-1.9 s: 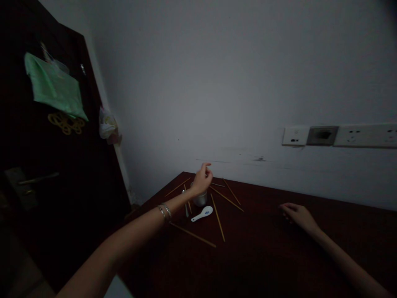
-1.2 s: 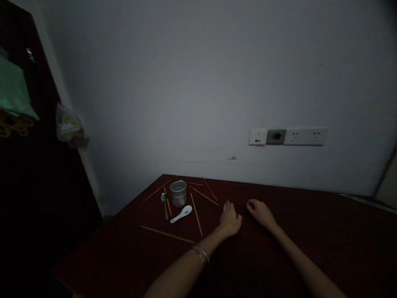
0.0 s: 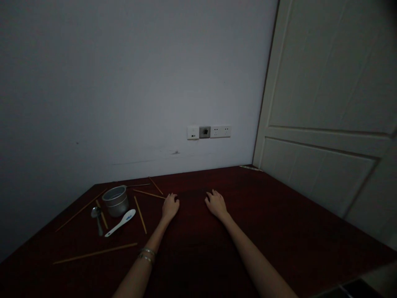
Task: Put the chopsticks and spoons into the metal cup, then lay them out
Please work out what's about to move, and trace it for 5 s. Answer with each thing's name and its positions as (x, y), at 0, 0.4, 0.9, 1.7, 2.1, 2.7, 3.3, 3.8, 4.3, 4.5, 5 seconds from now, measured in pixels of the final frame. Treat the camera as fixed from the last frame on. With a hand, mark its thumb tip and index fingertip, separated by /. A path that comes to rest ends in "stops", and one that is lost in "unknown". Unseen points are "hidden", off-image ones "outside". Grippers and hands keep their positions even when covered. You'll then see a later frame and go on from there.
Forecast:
left hand: (176, 200)/(177, 196) (176, 200)/(178, 197) (178, 204)/(179, 198) (179, 205)/(179, 199) (179, 205)/(179, 199) (179, 205)/(179, 200) (179, 206)/(179, 200) (179, 206)/(179, 200) (179, 196)/(184, 194) (165, 190)/(168, 190) (143, 209)/(141, 209)
right hand: (206, 197)/(207, 193) (207, 198)/(207, 193) (207, 198)/(207, 193) (207, 200)/(207, 194) (207, 200)/(208, 195) (207, 200)/(208, 194) (207, 201)/(208, 195) (207, 202)/(208, 195) (198, 194)/(197, 189) (189, 188)/(187, 185) (165, 191)/(161, 191)

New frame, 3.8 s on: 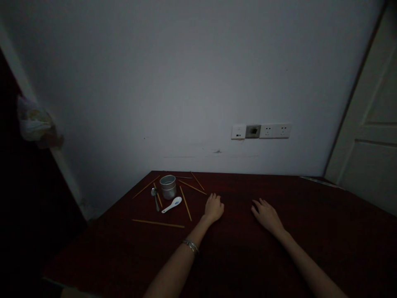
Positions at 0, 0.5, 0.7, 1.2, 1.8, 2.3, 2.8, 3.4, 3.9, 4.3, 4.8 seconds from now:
wooden chopstick: (198, 181) (198, 181) (198, 181) (198, 181) (198, 181) (198, 181) (198, 181) (197, 180) (198, 180) (200, 174) (222, 175)
wooden chopstick: (192, 187) (192, 187) (192, 187) (192, 187) (192, 187) (192, 187) (192, 187) (194, 186) (194, 188) (195, 184) (212, 174)
left hand: (221, 204)/(220, 198) (224, 194)/(228, 193) (209, 185)/(211, 186) (189, 198)/(187, 197) (186, 202)/(185, 201) (191, 190)/(189, 190) (189, 186)/(188, 187) (192, 185)/(189, 185) (193, 186)/(190, 185) (195, 180)/(192, 181) (212, 167)/(214, 173)
right hand: (253, 208)/(254, 201) (244, 197)/(241, 191) (234, 188)/(231, 185) (207, 186)/(204, 185) (198, 186)/(196, 187) (200, 183)/(199, 183) (199, 181)/(201, 182) (198, 182)/(199, 182) (199, 182)/(200, 181) (202, 177)/(203, 178) (222, 176)/(221, 177)

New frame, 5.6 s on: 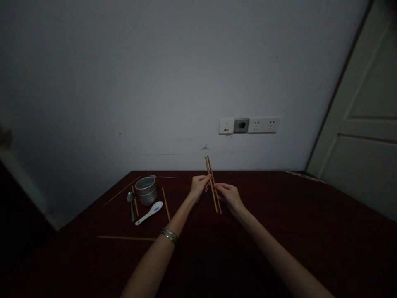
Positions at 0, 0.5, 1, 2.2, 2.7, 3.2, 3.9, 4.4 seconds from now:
wooden chopstick: (215, 185) (214, 192) (214, 199) (223, 216) (225, 217) (207, 220) stops
wooden chopstick: (212, 185) (212, 192) (212, 199) (221, 217) (223, 217) (205, 221) (203, 221) (201, 221)
left hand: (211, 174)/(211, 183) (214, 182)/(212, 189) (216, 190)/(213, 195) (224, 205)/(220, 210) (220, 200)/(218, 206) (193, 181)/(196, 185) (191, 186)/(193, 189) (190, 189)/(194, 192)
right hand: (215, 186)/(214, 185) (214, 193)/(214, 193) (213, 199)/(214, 200) (217, 195)/(221, 196) (219, 197)/(223, 197) (201, 202)/(204, 197) (202, 201)/(201, 201) (199, 201)/(203, 201)

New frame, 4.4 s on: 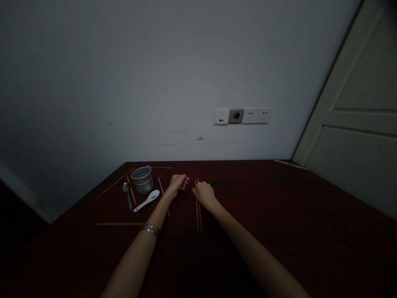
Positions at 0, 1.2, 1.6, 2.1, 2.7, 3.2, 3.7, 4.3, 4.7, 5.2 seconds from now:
wooden chopstick: (163, 192) (163, 192) (163, 192) (163, 192) (162, 200) (163, 198) (182, 174) (203, 184) (207, 190) (209, 192)
wooden chopstick: (127, 223) (127, 223) (127, 223) (127, 223) (125, 229) (122, 231) (147, 188) (199, 185) (205, 189) (207, 192)
left hand: (186, 177)/(189, 180) (193, 185)/(195, 189) (190, 186)/(192, 191) (131, 226)/(130, 227) (136, 235)/(142, 230) (137, 232)/(142, 231) (155, 183)/(158, 183) (196, 167)/(196, 170) (202, 169)/(203, 170) (206, 172)/(205, 173)
right hand: (194, 188)/(198, 189) (202, 192)/(200, 195) (193, 184)/(192, 188) (165, 188)/(166, 188) (160, 193)/(163, 192) (161, 191)/(164, 189) (182, 166)/(182, 167) (202, 176)/(203, 175) (205, 180)/(205, 180) (207, 182)/(206, 182)

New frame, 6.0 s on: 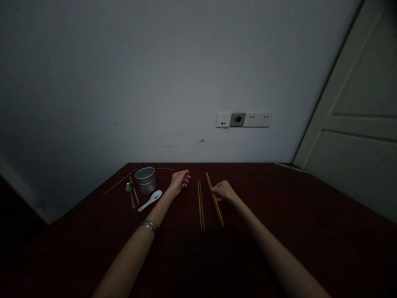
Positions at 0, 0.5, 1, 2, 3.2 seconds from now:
left hand: (188, 171)/(190, 173) (178, 176)/(181, 178) (179, 176)/(181, 179) (179, 177)/(182, 179) (180, 180)/(183, 181)

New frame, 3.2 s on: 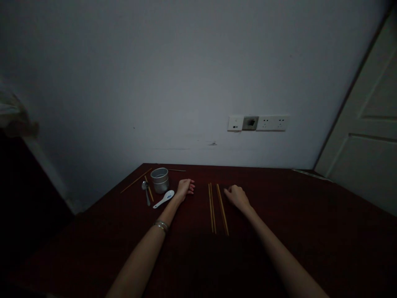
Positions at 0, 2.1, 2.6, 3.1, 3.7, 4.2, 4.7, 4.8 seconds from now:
wooden chopstick: (136, 180) (138, 176) (131, 181) (124, 185) stops
left hand: (191, 182)/(194, 182) (141, 177)/(140, 176) unknown
right hand: (225, 190)/(227, 196) (228, 189)/(229, 195) (228, 188)/(229, 195) (173, 166)/(176, 173) (141, 171)/(140, 170) (143, 174)/(143, 173) stops

